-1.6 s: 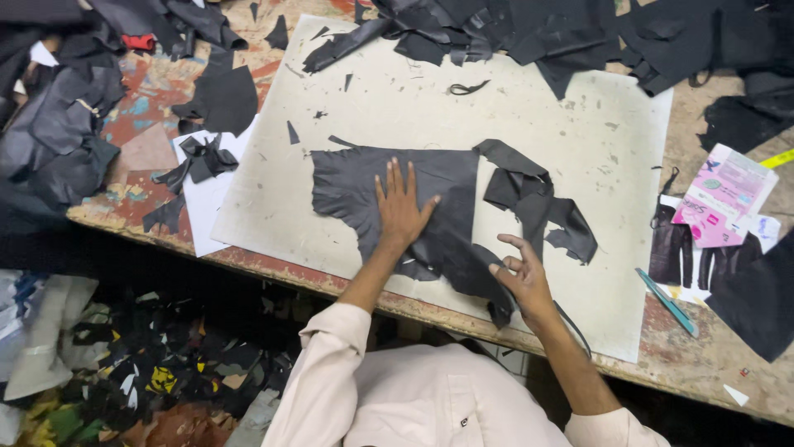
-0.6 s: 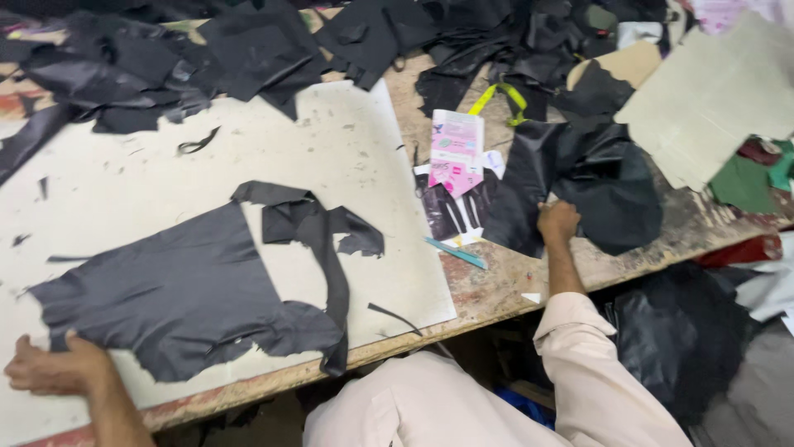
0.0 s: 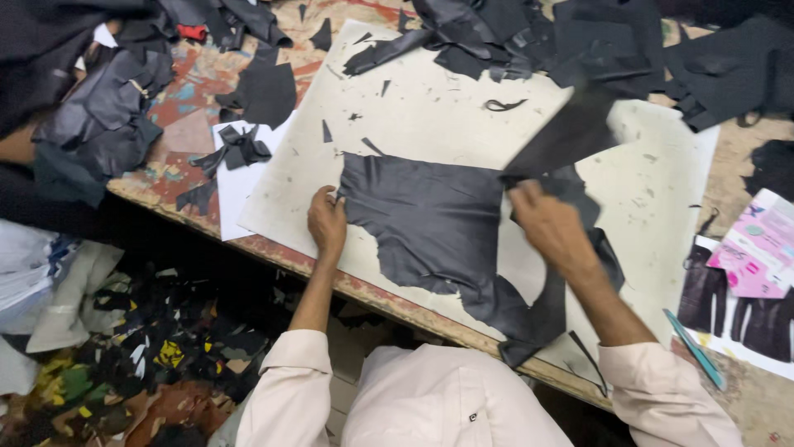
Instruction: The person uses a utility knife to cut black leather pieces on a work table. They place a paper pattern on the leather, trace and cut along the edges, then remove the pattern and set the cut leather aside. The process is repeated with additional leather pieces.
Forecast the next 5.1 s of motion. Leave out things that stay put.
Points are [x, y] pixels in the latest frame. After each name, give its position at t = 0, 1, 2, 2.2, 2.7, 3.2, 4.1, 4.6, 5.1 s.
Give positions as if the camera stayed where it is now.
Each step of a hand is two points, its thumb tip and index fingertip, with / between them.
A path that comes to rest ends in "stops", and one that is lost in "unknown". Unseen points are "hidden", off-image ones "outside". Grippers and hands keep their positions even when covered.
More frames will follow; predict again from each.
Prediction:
large ragged black leather piece: [428, 230] [413, 250] stops
rectangular black pattern piece: [564, 137] [433, 209] [413, 196] [414, 193] stops
small jagged black leather offcut: [568, 192] [554, 171] stops
left hand: [344, 195]/[332, 183] [377, 199]/[375, 194] [345, 209]/[346, 193] [345, 210]/[350, 193] [379, 212]/[389, 195] [379, 198]/[370, 167] [364, 202]/[368, 186] [367, 199]/[366, 182] [360, 194]/[360, 176]
right hand: [534, 211]/[527, 201] [379, 242]/[377, 215] [423, 221]/[448, 190] [423, 224]/[449, 191] [424, 224]/[451, 192] [422, 220]/[452, 188] [415, 239]/[446, 206] [419, 242]/[449, 209] [434, 237]/[463, 206]

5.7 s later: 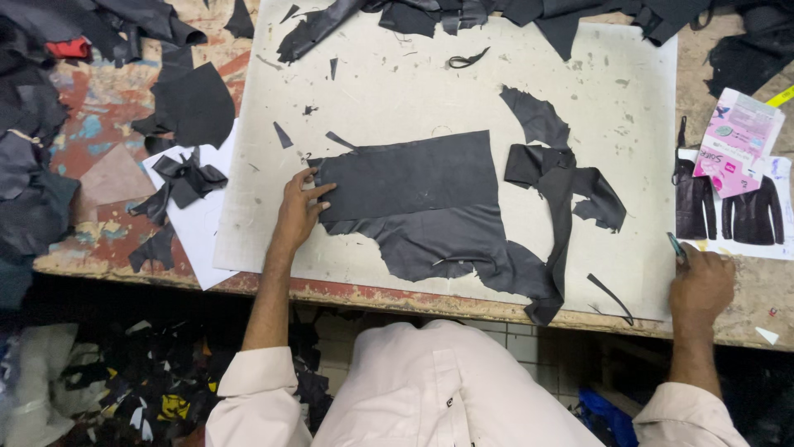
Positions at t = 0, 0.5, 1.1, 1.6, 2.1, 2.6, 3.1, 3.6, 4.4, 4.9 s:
teal utility knife: [679, 251] [504, 207] [344, 219] [358, 219] [520, 194] [492, 157] [355, 147] [389, 143] [572, 128] [429, 84]
thin forked leather trimming: hidden hidden hidden hidden hidden hidden hidden [346, 143] [346, 143] [385, 94]
right hand: [685, 255]/[685, 247] [513, 211]/[498, 201] [346, 217]/[329, 212] [362, 221]/[349, 215] [523, 201]/[496, 193] [505, 167]/[490, 157] [348, 156]/[334, 148] [379, 161]/[362, 148] [542, 130]/[532, 122] [404, 82]/[391, 68]

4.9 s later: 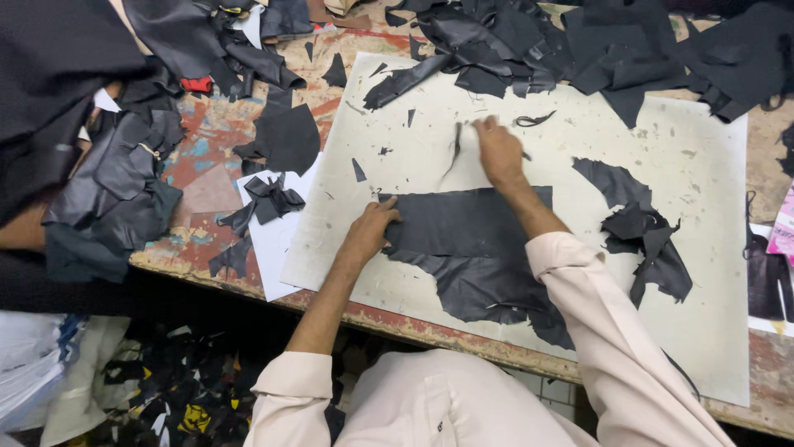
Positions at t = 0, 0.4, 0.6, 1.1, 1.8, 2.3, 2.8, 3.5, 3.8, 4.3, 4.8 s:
teal utility knife: [506, 143] [514, 254] [518, 260] [508, 254] [499, 254] [567, 241] [561, 233] [554, 234] [546, 217] [486, 206] [497, 219]
left hand: [386, 243]/[397, 218] [391, 249]/[402, 222] [390, 253]/[403, 224] [390, 254]/[402, 224] [385, 254]/[398, 223] [386, 253]/[399, 222] [386, 251]/[400, 221] [387, 252]/[399, 221] [405, 246]/[408, 216] [446, 265]/[447, 222] [445, 274]/[447, 231]
right hand: [477, 138]/[467, 125] [512, 258]/[522, 237] [514, 261]/[528, 243] [499, 258]/[519, 237] [489, 257]/[514, 234] [547, 241]/[572, 239] [542, 231]/[562, 233] [547, 236]/[574, 226] [551, 228]/[550, 212] [468, 211]/[456, 201] [478, 230]/[468, 215]

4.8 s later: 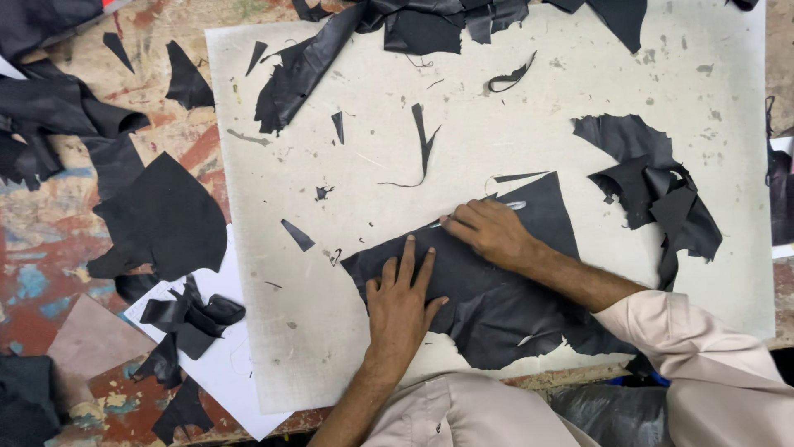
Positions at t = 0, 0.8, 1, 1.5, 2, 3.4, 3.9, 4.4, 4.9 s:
rectangular black pattern piece: [465, 255] [465, 255] [465, 255] [465, 255] [465, 255] [420, 190] [420, 185] [420, 187] outside
teal utility knife: [484, 214] [524, 183] [543, 206] [378, 263] [411, 334] [575, 206] [559, 188] [628, 251] [761, 241]
wide black leather panel: hidden hidden hidden hidden hidden [474, 226] [469, 229] [462, 233] [695, 224]
thin black leather sliver: hidden [469, 193] [492, 148] [492, 148] [492, 148] hidden hidden hidden hidden
left hand: [445, 303]/[430, 252] [441, 293]/[431, 241] [405, 246]/[410, 216] [382, 232]/[399, 216] [387, 235]/[405, 224] [354, 230]/[358, 194] [351, 244]/[349, 204] [353, 242]/[351, 214] [661, 242]/[689, 226]
right hand: [464, 231]/[447, 219] [533, 180]/[512, 166] [549, 232]/[536, 211] [378, 263]/[376, 240] [406, 331]/[400, 308] [561, 205]/[565, 183] [542, 185]/[543, 171] [628, 271]/[625, 242] [745, 246]/[767, 226]

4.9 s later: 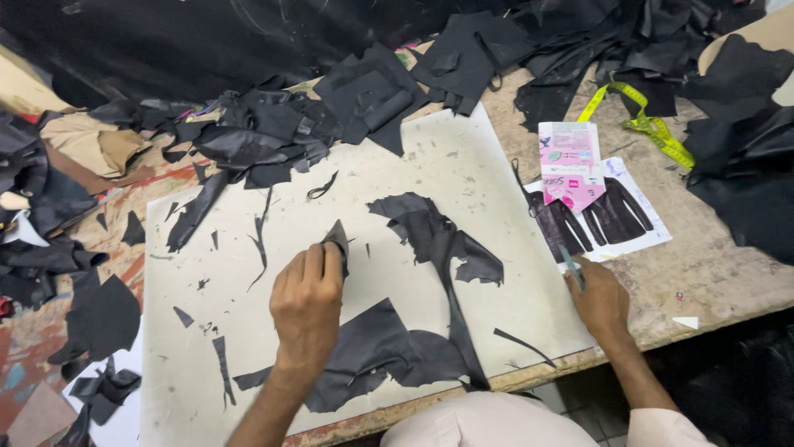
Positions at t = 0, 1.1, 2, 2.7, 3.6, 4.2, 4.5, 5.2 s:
large ragged black leather piece: [378, 354] [378, 354] [378, 354] [374, 330] [346, 358] [314, 382] stops
rectangular black pattern piece: [335, 252] [473, 193] hidden hidden hidden hidden hidden hidden
teal utility knife: [572, 267] [579, 289] [579, 289] [579, 289] [579, 289] [545, 262] [340, 376] [447, 313]
wide black leather panel: [337, 248] [479, 193] hidden hidden hidden hidden hidden hidden
small jagged black leather offcut: [403, 209] [403, 209] [403, 209] [541, 153] [645, 301] [653, 316] stops
left hand: [319, 263]/[323, 249] [473, 147]/[486, 131] [416, 293]/[412, 277] [377, 351]/[351, 336] [456, 375]/[425, 334] [324, 386]/[290, 352] [326, 397]/[274, 354] [327, 398]/[271, 355]
right hand: [566, 275]/[575, 255] [504, 231]/[505, 201] [544, 55]/[543, 30] [546, 186]/[534, 170] [646, 331]/[653, 304] [547, 267]/[545, 261] [350, 384]/[331, 379] [446, 324]/[425, 322]

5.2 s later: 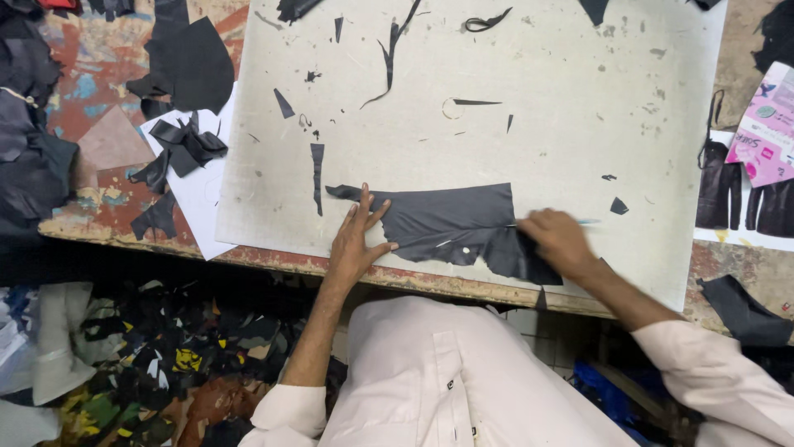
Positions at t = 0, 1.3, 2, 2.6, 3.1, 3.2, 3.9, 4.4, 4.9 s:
large ragged black leather piece: [453, 236] [453, 236] [530, 258] [564, 271] [314, 256] [331, 261] [156, 339] [159, 412] [156, 419]
teal utility knife: [558, 222] [469, 180] [687, 214] [724, 233] [724, 233] [724, 233] hidden hidden hidden
narrow rectangular black leather piece: [440, 205] [436, 199] [731, 156] [734, 133] [734, 133] [734, 133] hidden hidden hidden
bunch of black leather strips: [184, 149] [184, 149] [184, 149] [184, 149] [184, 149] [184, 149] [184, 149] [162, 123] hidden
left hand: [399, 246]/[366, 183] [391, 221]/[387, 198] [450, 242]/[442, 235] [448, 223]/[442, 216] unknown
right hand: [536, 231]/[517, 220] [457, 204]/[471, 184] [683, 213]/[706, 200] [531, 281]/[531, 234] [530, 283]/[526, 266] [566, 231]/[571, 213] [328, 301]/[311, 293] [201, 191]/[165, 153] [171, 191]/[123, 180]

